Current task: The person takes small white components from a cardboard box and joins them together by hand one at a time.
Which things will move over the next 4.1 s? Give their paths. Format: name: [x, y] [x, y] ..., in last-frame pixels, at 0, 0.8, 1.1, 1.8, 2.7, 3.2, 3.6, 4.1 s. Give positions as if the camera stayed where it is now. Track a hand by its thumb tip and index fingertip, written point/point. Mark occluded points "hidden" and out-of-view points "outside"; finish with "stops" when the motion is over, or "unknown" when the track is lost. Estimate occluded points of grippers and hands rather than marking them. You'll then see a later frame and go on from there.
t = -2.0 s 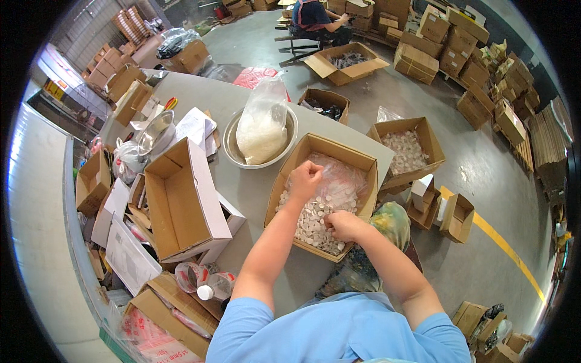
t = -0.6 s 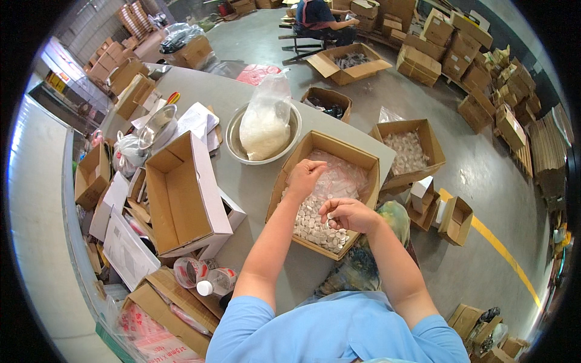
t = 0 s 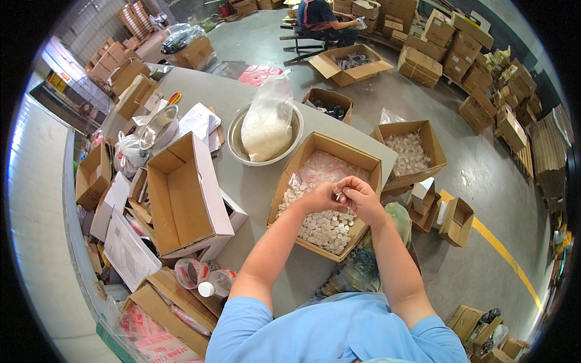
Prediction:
small clear zip bag: [340, 203] [338, 201] [336, 202] [339, 197] [386, 165] hidden hidden hidden
handful of small white discs: [341, 196] [338, 199] [336, 204] [339, 202] [385, 166] hidden hidden hidden
left hand: [346, 209]/[343, 204] [345, 210]/[346, 202] [343, 204]/[344, 199] [340, 183]/[340, 186] [325, 182]/[324, 181] [326, 173]/[324, 170] [326, 169]/[323, 171] [334, 178]/[330, 178]
right hand: [346, 189]/[341, 186] [343, 194]/[339, 189] [337, 198]/[335, 191] [344, 189]/[347, 189] [383, 162]/[385, 158] [344, 235]/[340, 231] [334, 230]/[329, 225] [336, 228]/[326, 223]

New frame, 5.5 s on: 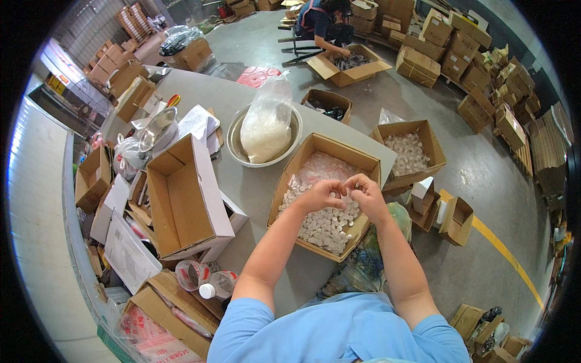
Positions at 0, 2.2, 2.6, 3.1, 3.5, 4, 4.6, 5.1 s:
small clear zip bag: hidden [322, 173] [322, 180] [329, 185] [328, 182] [338, 179] [339, 175] [348, 196]
handful of small white discs: hidden hidden [335, 218] [331, 220] [334, 221] [343, 214] [348, 198] [354, 186]
left hand: [346, 205]/[345, 198] [328, 179]/[326, 170] [325, 173]/[321, 174] [332, 177]/[333, 173] [330, 173]/[327, 173] [332, 177]/[335, 174] [338, 175]/[333, 176] [354, 204]/[356, 198]
right hand: [350, 192]/[344, 187] [339, 243]/[331, 232] [334, 210]/[324, 212] [334, 218]/[321, 210] [334, 217]/[325, 206] [336, 203]/[336, 205] [350, 182]/[346, 185] [362, 174]/[352, 179]

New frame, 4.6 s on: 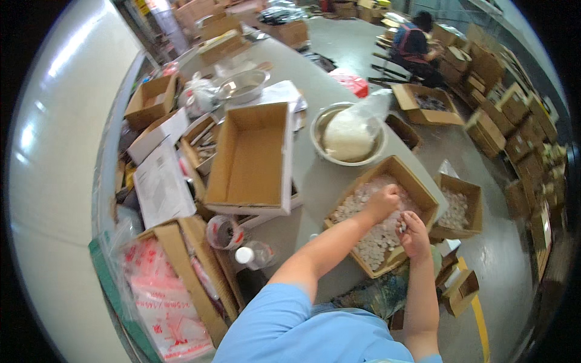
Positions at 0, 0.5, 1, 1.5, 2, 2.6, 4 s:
small clear zip bag: [398, 203] [400, 224] [398, 225] [401, 226] [389, 206] [386, 210] [392, 222]
handful of small white discs: [401, 226] [412, 217] [406, 220] [401, 228] [388, 208] [385, 211] [389, 225]
left hand: [397, 203]/[393, 202] [400, 234]/[403, 230] [401, 234]/[408, 221] [402, 229]/[401, 228] [396, 188]/[396, 205] [399, 199]/[391, 207] [395, 218]/[391, 212]
right hand: [409, 213]/[404, 214] [423, 210]/[413, 210] [429, 216]/[412, 212] [413, 213]/[406, 213] [385, 243]/[385, 239] [388, 237]/[385, 233] [398, 220]/[398, 219]

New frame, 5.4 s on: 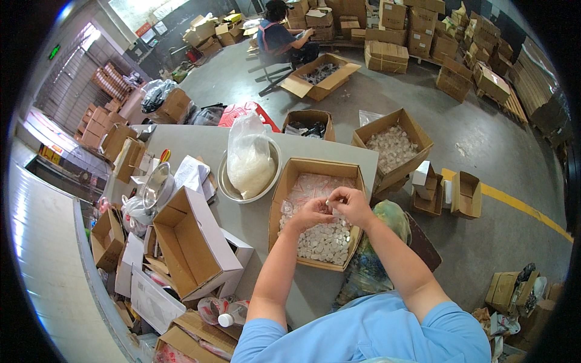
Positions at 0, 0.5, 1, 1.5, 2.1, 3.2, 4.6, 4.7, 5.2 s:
small clear zip bag: [328, 211] [327, 212] [328, 209] [372, 143] hidden hidden hidden hidden hidden
handful of small white discs: [328, 213] [328, 213] [329, 214] [370, 143] hidden hidden hidden hidden hidden
small clear zip bag: hidden hidden hidden hidden [322, 200] [310, 198] [316, 196] [319, 202] [330, 206]
handful of small white discs: hidden hidden hidden hidden hidden [324, 232] [334, 213] [339, 203] [340, 195]
left hand: [335, 216]/[333, 209] [326, 201]/[332, 205] [327, 197]/[327, 200] [324, 199]/[321, 194] [320, 197]/[319, 194] [310, 190]/[307, 189] [316, 188]/[314, 188] [319, 192]/[318, 192] [337, 212]/[333, 209]
right hand: [332, 203]/[331, 201] [327, 212]/[325, 207] [332, 201]/[335, 198] [376, 150]/[375, 149] [339, 219]/[340, 214] [322, 223]/[314, 228] [333, 199]/[326, 206] [343, 187]/[333, 195] [348, 181]/[335, 189]

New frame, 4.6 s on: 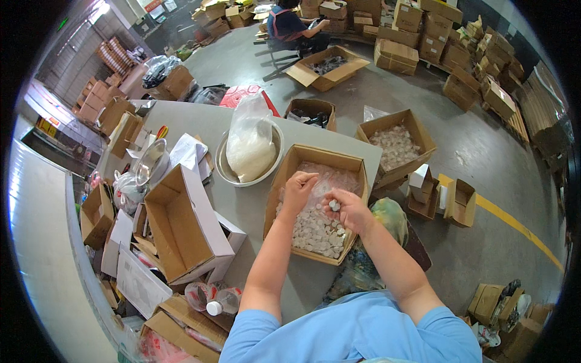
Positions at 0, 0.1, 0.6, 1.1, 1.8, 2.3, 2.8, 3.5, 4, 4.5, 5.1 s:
small clear zip bag: [317, 186] [319, 192] [330, 197] [332, 207] [328, 207] [331, 205] [331, 204] [356, 185] hidden hidden hidden
handful of small white discs: [334, 205] [340, 195] [342, 187] [334, 199] [328, 209] [330, 210] [331, 209] [356, 188] hidden hidden hidden
left hand: [317, 178]/[315, 178] [320, 182]/[319, 182] [335, 205]/[332, 200] [342, 211]/[345, 192] [332, 200]/[334, 203] [332, 194]/[333, 194] [332, 192]/[331, 192] [343, 222]/[343, 217] [331, 196]/[334, 192] [325, 189]/[323, 187] [324, 185]/[322, 185]
right hand: [335, 190]/[326, 197] [346, 180]/[334, 186] [352, 174]/[338, 180] [350, 185]/[330, 190] [332, 199]/[328, 196] [333, 200]/[338, 197] [338, 195]/[339, 194] [357, 181]/[359, 173] [334, 238]/[333, 226] [322, 222]/[322, 223] [326, 221]/[312, 215]

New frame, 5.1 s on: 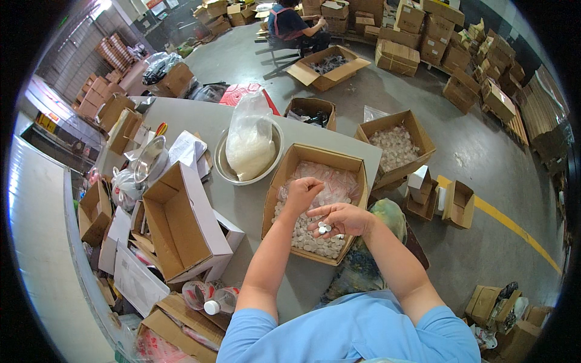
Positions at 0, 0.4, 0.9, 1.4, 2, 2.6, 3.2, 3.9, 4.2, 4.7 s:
small clear zip bag: [321, 194] [323, 195] [325, 197] [331, 204] [329, 209] [331, 207] [328, 204] [375, 156] [389, 147] hidden
handful of small white discs: [324, 228] [322, 230] [327, 229] [343, 193] [328, 204] [331, 204] [327, 209] [374, 157] [389, 148] hidden
left hand: [322, 185]/[320, 185] [324, 188]/[320, 188] [327, 191]/[318, 191] [334, 212]/[325, 207] [340, 217]/[343, 197] [336, 211]/[338, 203] [330, 191]/[333, 190] [337, 203]/[337, 198] [345, 224]/[347, 216] [333, 193]/[332, 188]
right hand: [325, 221]/[310, 214] [326, 227]/[308, 215] [321, 222]/[308, 213] [344, 179]/[335, 185] [353, 186]/[330, 194] [337, 191]/[327, 199] [331, 199]/[333, 195] [380, 151]/[380, 152] [384, 153]/[388, 146] [340, 239]/[346, 233]

